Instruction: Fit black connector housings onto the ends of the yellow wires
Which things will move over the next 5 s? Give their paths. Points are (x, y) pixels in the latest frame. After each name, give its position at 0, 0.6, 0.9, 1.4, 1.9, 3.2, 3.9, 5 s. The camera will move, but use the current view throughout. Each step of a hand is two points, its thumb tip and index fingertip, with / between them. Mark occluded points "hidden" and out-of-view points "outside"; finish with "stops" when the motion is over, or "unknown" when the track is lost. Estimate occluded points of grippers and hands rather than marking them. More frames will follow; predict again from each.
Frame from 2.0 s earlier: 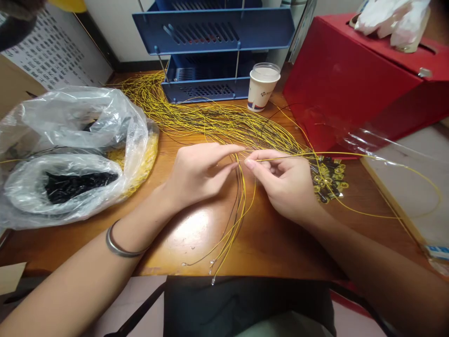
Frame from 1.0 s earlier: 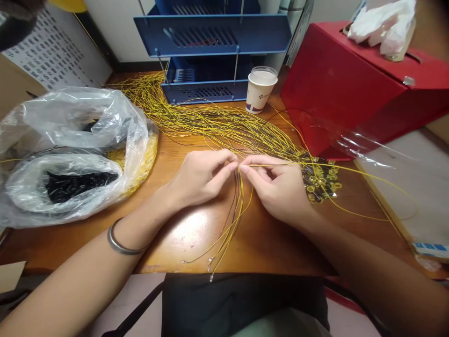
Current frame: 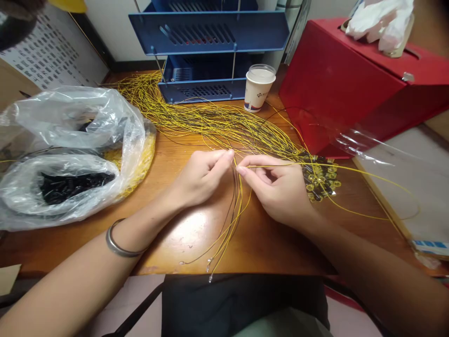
yellow and black wire pair: (344, 168) (346, 156) (346, 158) (340, 161) (341, 163) (339, 154) (340, 151) (339, 150)
left hand: (234, 153)/(218, 179) (240, 169)/(239, 167) (239, 165)/(236, 170) (237, 160)/(226, 175) (235, 157)/(216, 176) (237, 162)/(223, 178) (238, 159)/(213, 180) (237, 162)/(238, 164)
right hand: (241, 168)/(238, 174) (244, 164)/(242, 170) (244, 163)/(242, 170) (240, 165)/(238, 169) (234, 170)/(232, 176) (235, 167)/(233, 170) (234, 168)/(234, 171) (241, 160)/(240, 165)

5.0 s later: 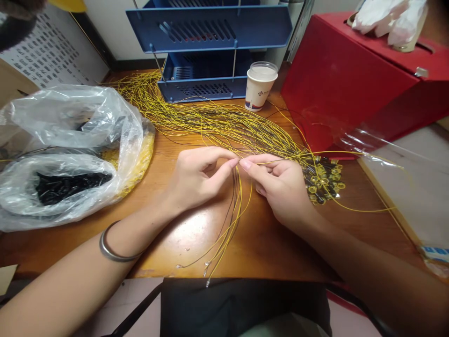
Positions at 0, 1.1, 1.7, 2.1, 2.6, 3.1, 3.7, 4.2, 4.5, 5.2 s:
yellow and black wire pair: (345, 152) (344, 155) (344, 154) (344, 155) (345, 150) (347, 149) (346, 150) (344, 160) (343, 162) (342, 165)
left hand: (237, 163)/(238, 165) (235, 162)/(226, 177) (236, 164)/(229, 171) (234, 158)/(226, 172) (235, 151)/(213, 178) (233, 167)/(238, 163) (233, 166)/(235, 168) (233, 169)/(230, 175) stops
right hand: (241, 161)/(240, 166) (240, 165)/(240, 171) (240, 164)/(240, 171) (240, 165)/(238, 170) (243, 164)/(243, 169) (246, 163)/(247, 170) (246, 163)/(245, 171) (240, 170)/(240, 176) stops

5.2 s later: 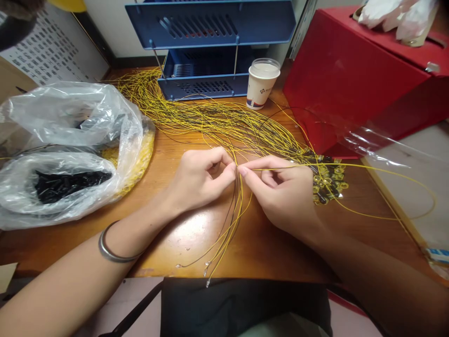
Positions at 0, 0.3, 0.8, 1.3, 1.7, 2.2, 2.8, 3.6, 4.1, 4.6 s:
yellow and black wire pair: (347, 165) (349, 166) (347, 151) (348, 145) (347, 145) (347, 146) (349, 145) (347, 150) (347, 157) (348, 155)
left hand: (234, 167)/(229, 176) (233, 166)/(228, 176) (233, 153)/(231, 170) (237, 163)/(240, 168) (238, 164)/(237, 172) (237, 165)/(235, 175) (232, 156)/(236, 148) (241, 168)/(239, 161) stops
right hand: (244, 170)/(241, 174) (244, 169)/(242, 174) (246, 163)/(246, 169) (245, 160)/(245, 165) (243, 162)/(245, 167) (242, 164)/(245, 168) (249, 156)/(251, 160) (248, 162)/(247, 169) (248, 166)/(248, 169) (247, 166)/(246, 162)

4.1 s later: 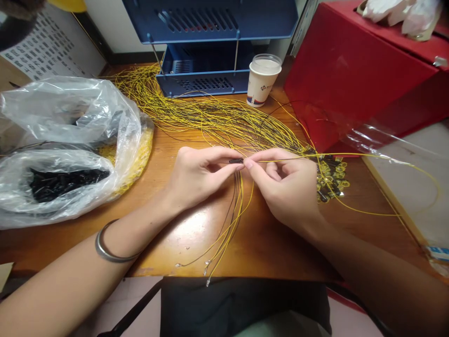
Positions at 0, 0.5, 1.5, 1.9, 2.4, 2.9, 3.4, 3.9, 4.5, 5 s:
right hand: (249, 164)/(248, 167) (248, 164)/(246, 160) (252, 162)/(253, 170) (250, 162)/(251, 170) (249, 161)/(250, 159) (251, 158)/(251, 167) (262, 148)/(261, 148) (261, 145)/(263, 150) (261, 146)/(263, 152) (263, 142)/(266, 151)

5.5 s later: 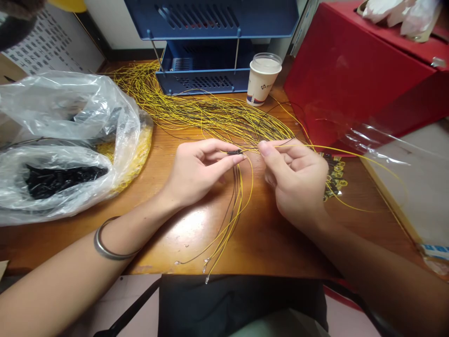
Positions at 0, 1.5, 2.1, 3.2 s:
yellow and black wire pair: (347, 153) (332, 158) (331, 158) (325, 155)
right hand: (259, 144)/(261, 151) (253, 150)/(255, 156) (246, 153)/(251, 163) (257, 144)/(265, 150)

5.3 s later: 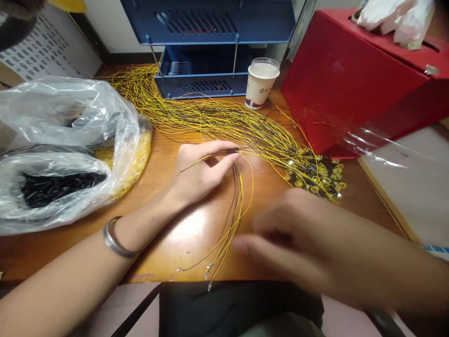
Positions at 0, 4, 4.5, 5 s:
black connector housing: (232, 151) (239, 164) (240, 165) (238, 161)
left hand: (238, 157)/(238, 149) (244, 168)/(245, 167) (243, 169)/(247, 168) (241, 167)/(242, 163)

